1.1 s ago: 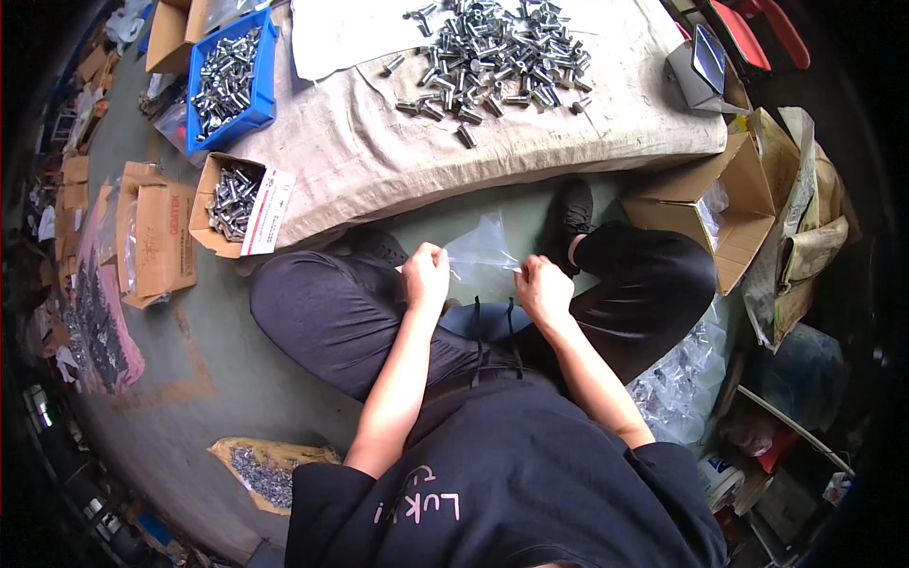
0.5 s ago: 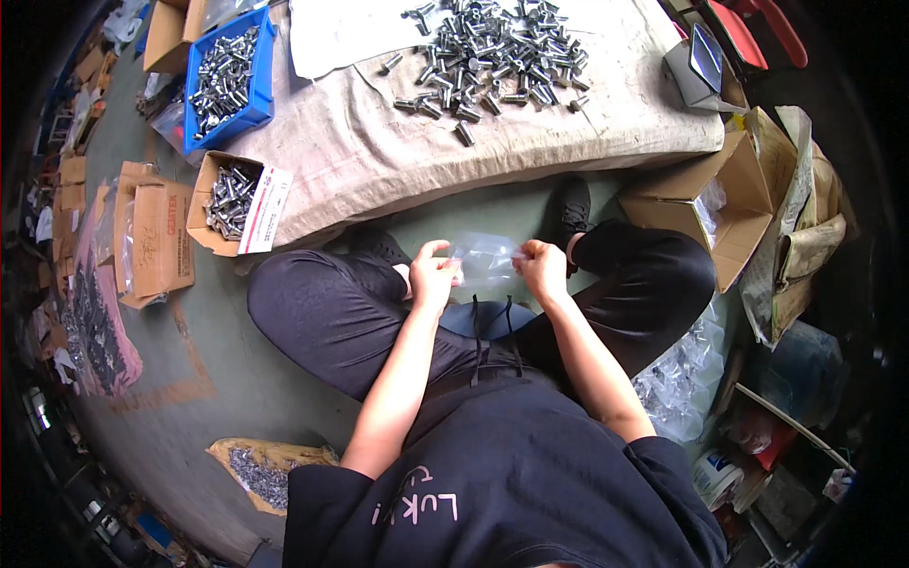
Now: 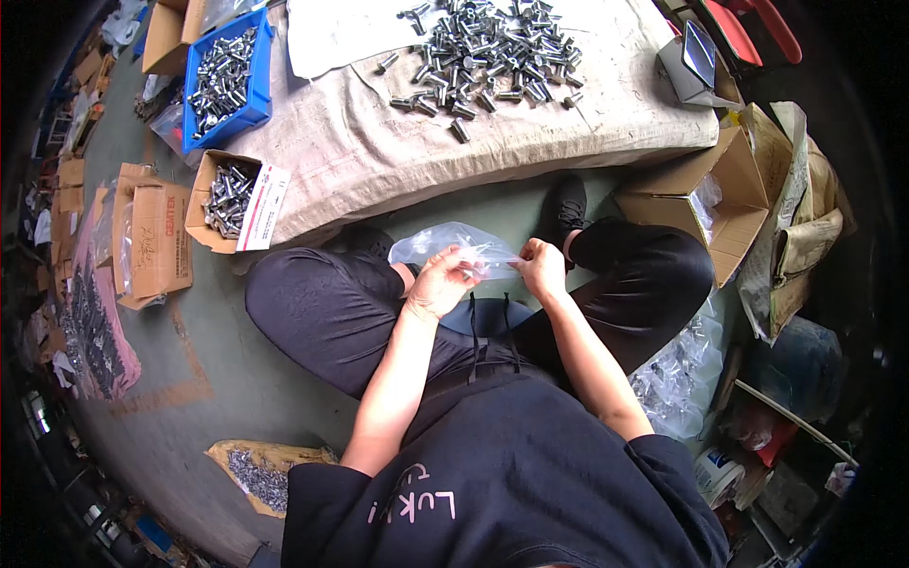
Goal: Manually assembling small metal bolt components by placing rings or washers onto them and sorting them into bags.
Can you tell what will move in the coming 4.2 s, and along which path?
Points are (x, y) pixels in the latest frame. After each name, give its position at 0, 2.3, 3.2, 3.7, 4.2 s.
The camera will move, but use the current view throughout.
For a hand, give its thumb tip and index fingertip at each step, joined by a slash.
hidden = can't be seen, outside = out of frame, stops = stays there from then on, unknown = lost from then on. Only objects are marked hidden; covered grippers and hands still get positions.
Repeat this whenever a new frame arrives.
clear plastic bag: (457, 248) (475, 251) (477, 209) (480, 232) (475, 215)
left hand: (458, 251)/(463, 251) (494, 278)/(490, 252) (478, 236)/(479, 228) (461, 222)/(453, 228) (466, 218)/(444, 202)
right hand: (513, 261)/(524, 255) (497, 237)/(500, 244) (498, 216)/(511, 191) (506, 225)/(514, 210) (497, 219)/(520, 202)

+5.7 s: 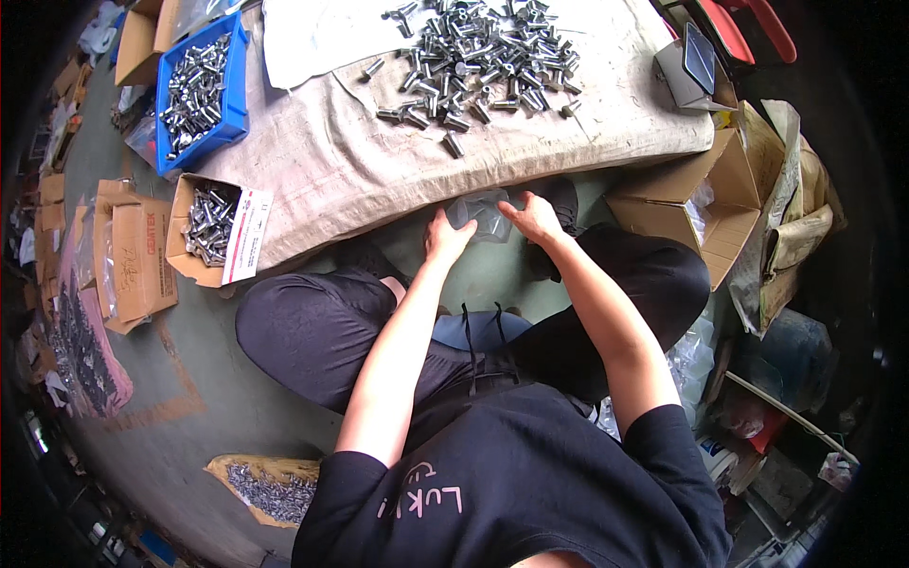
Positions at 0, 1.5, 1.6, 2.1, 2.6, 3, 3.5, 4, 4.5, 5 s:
handful of steel bolts: hidden (457, 34) (456, 35) (432, 48) (399, 42) (409, 61) (388, 151) (415, 264) (459, 278) (442, 290)
left hand: (474, 224)/(444, 206) (482, 57)/(474, 37) (478, 59)/(471, 38) (455, 61)/(448, 39) (382, 18)/(402, 11) (392, 30)/(408, 32) (354, 133)/(373, 116) (427, 256)/(427, 229) (472, 279)/(463, 235) (452, 286)/(422, 214)
right hand: (499, 205)/(525, 194) (528, 199)/(534, 177) (526, 199)/(531, 177) (517, 204)/(522, 180) (507, 193)/(512, 173) (485, 121)/(495, 115) (443, 152)/(432, 149) (467, 270)/(459, 249) (473, 284)/(469, 261) (500, 241)/(489, 230)

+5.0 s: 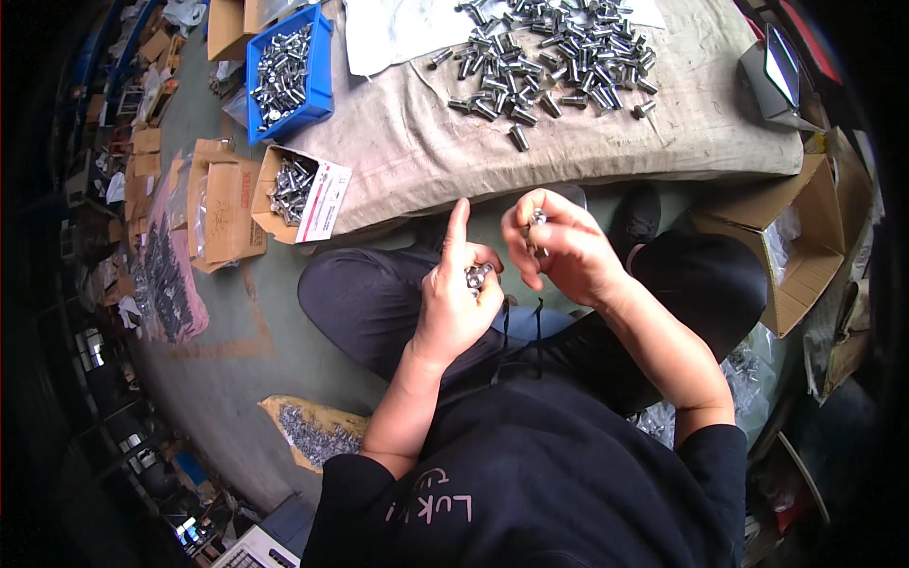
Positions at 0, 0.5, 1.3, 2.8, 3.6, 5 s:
handful of steel bolts: (477, 275) (479, 278) (467, 272) (503, 266) (504, 267) (490, 263)
left hand: (491, 273)/(465, 202) (492, 280)/(479, 205) (444, 229)/(481, 216) (489, 280)/(494, 249) (505, 287)/(507, 260) (457, 237)/(490, 231)
right hand: (530, 236)/(522, 224) (523, 232)/(535, 229) (521, 240)/(529, 234) (499, 278)/(496, 255) (498, 276)/(498, 263) (497, 262)/(515, 244)

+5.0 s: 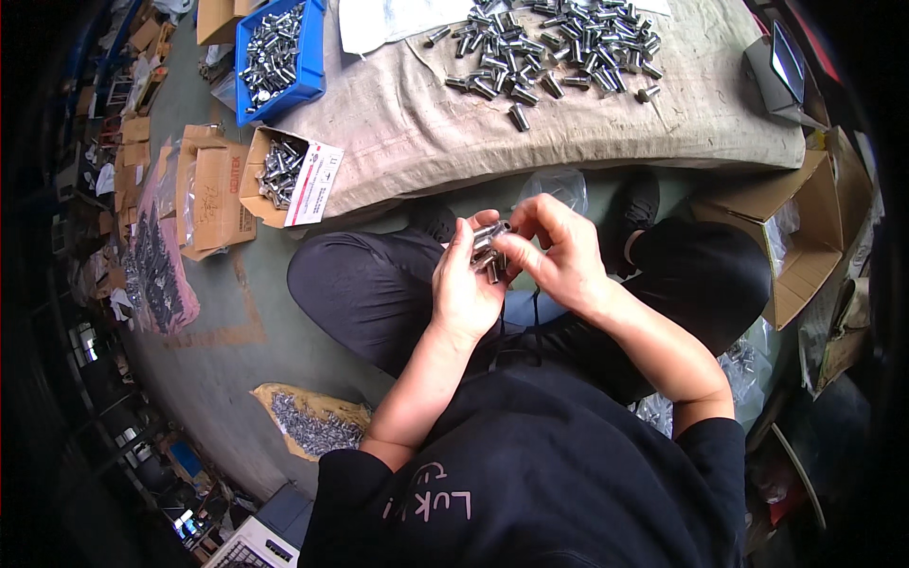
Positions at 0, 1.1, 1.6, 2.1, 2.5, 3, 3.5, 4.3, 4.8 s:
handful of steel bolts: (490, 247) (455, 253) (463, 259) (449, 258) (451, 255) (440, 253) (440, 256) stops
steel bolt: hidden (492, 234) (523, 244) (496, 231) (492, 236) (480, 234) (308, 217) hidden hidden
left hand: (455, 219)/(489, 213) (478, 249)/(475, 222) (489, 255)/(478, 225) (478, 249)/(468, 217) (479, 252)/(474, 222) (472, 249)/(462, 220) (325, 201)/(327, 191) (466, 254)/(470, 231) (472, 257)/(464, 220)
right hand: (498, 246)/(517, 227) (513, 240)/(504, 217) (538, 210)/(526, 212) (510, 239)/(498, 225) (506, 243)/(496, 224) (504, 229)/(487, 222) (503, 229)/(492, 224) (502, 244)/(492, 232) (502, 246)/(495, 226)

